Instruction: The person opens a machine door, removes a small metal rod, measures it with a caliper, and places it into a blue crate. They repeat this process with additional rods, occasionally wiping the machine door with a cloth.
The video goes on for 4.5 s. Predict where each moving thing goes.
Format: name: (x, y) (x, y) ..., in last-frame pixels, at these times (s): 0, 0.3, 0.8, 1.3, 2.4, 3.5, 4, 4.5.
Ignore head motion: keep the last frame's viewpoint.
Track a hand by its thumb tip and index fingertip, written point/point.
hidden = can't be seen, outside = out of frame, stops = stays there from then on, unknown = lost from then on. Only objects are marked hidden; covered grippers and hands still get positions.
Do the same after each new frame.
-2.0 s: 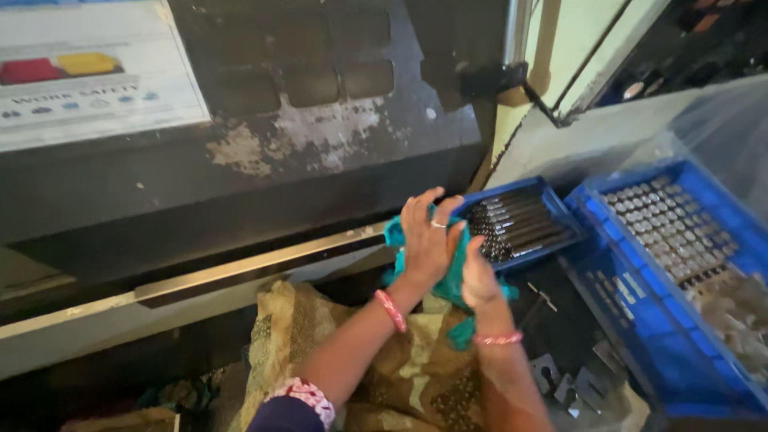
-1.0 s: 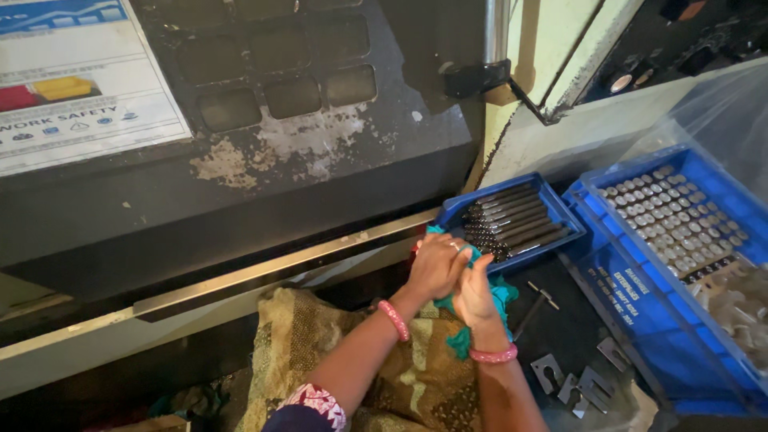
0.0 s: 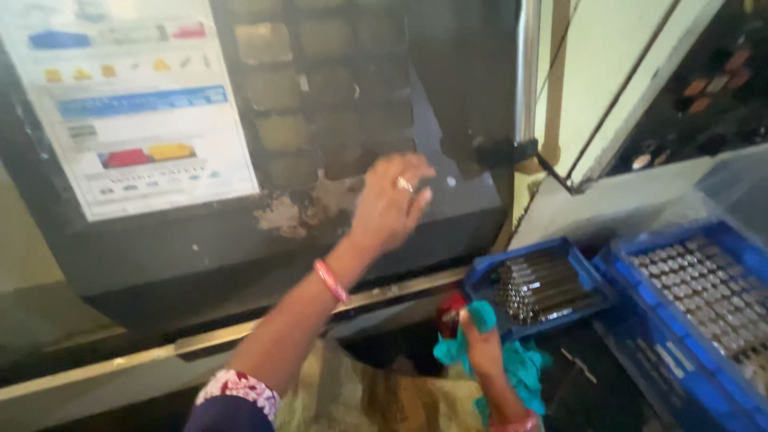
teal cloth: (494, 360) (474, 342) hidden hidden hidden hidden hidden hidden
left hand: (426, 196)/(426, 176) (350, 25)/outside (353, 16)/outside (347, 3)/outside (345, 6)/outside (347, 12)/outside (348, 13)/outside (347, 14)/outside
right hand: (464, 315)/(459, 317) (442, 311)/(445, 311) (442, 298)/(451, 288) (501, 106)/(523, 85) (503, 112)/(522, 99) stops

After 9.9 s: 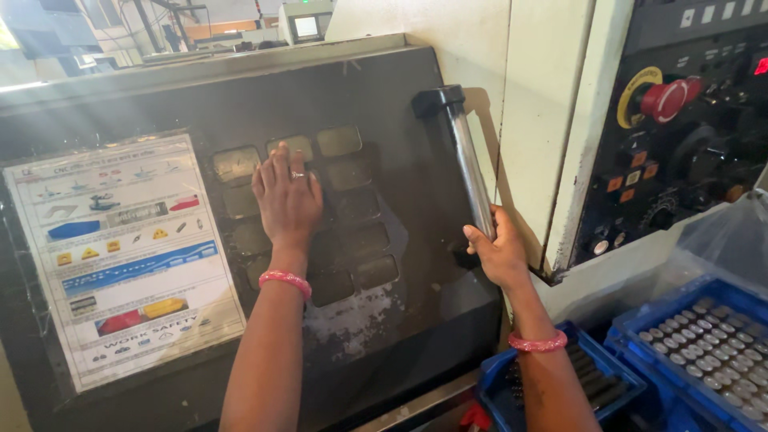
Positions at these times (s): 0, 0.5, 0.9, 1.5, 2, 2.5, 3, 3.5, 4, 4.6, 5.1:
left hand: (313, 176)/(296, 153) (313, 176)/(295, 151) (313, 176)/(297, 152) (312, 178)/(296, 154) (311, 177)/(295, 153) (311, 178)/(296, 154) (311, 173)/(293, 145) (310, 172)/(293, 144) (310, 180)/(299, 154) (347, 139)/(325, 125) (503, 170)/(483, 161)

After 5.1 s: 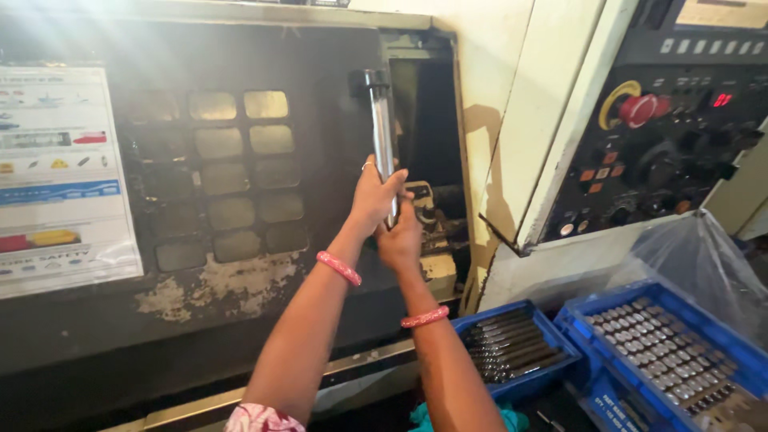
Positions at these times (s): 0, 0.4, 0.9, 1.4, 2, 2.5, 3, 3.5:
left hand: (412, 160)/(399, 149) (409, 163)/(391, 152) (408, 167)/(388, 161) (407, 170)/(386, 161) (410, 164)/(392, 158) (410, 171)/(397, 172) (411, 180)/(404, 183) (410, 187)/(399, 187)
right hand: (371, 216)/(398, 188) (372, 220)/(399, 186) (376, 221)/(399, 189) (372, 226)/(395, 192) (373, 230)/(404, 194) (384, 244)/(404, 210) (563, 228)/(570, 222) (565, 229)/(572, 227)

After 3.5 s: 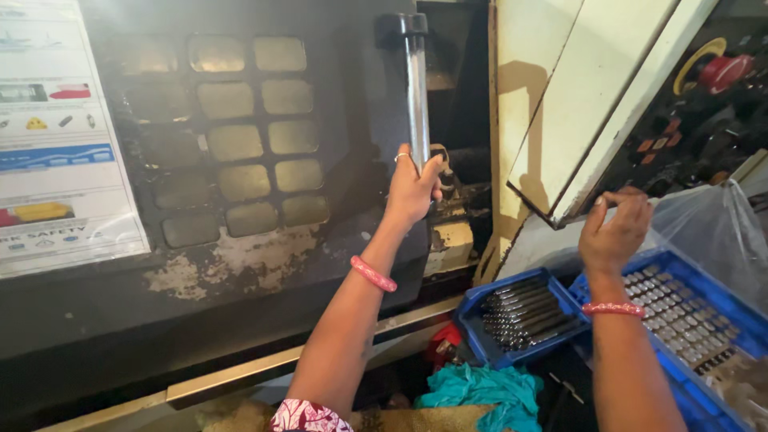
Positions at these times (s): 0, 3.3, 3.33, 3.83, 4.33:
machined metal rod: hidden (369, 278) (371, 283) (443, 279) (553, 376)
small metal clamp with cross pin: hidden (376, 269) (378, 276) (452, 275) (568, 355)
dark metal rod with T-shaped clamp: (558, 401) (558, 401) (558, 401) (538, 393) (574, 413)
left hand: (441, 154)/(428, 153) (380, 281)/(377, 278) (380, 288)/(376, 285) (451, 289)/(450, 284) (561, 374)/(562, 372)
right hand: (599, 200)/(608, 199) (584, 285)/(591, 266) (587, 293)/(594, 274) (536, 383)/(558, 368) (578, 400)/(598, 390)

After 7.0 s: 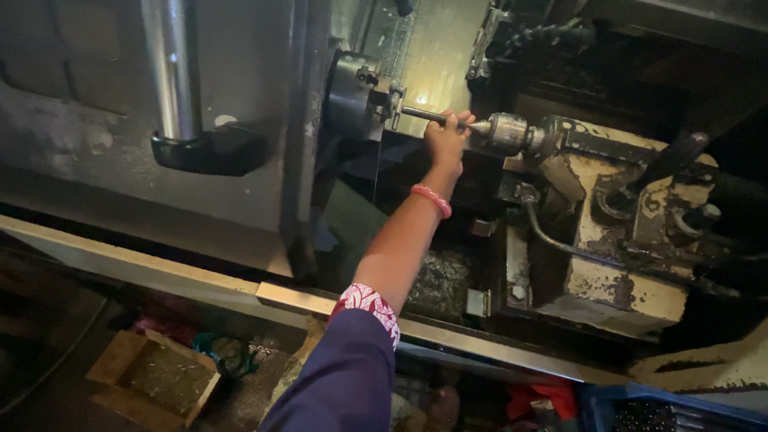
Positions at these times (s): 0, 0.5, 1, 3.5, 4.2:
dark sliding machine door with window grid: (48, 84) (48, 84) (48, 84) (427, 219) (459, 186)
left hand: (455, 95)/(454, 88) (454, 93)/(454, 84) (456, 107)/(426, 61) (674, 310)/(662, 253) outside

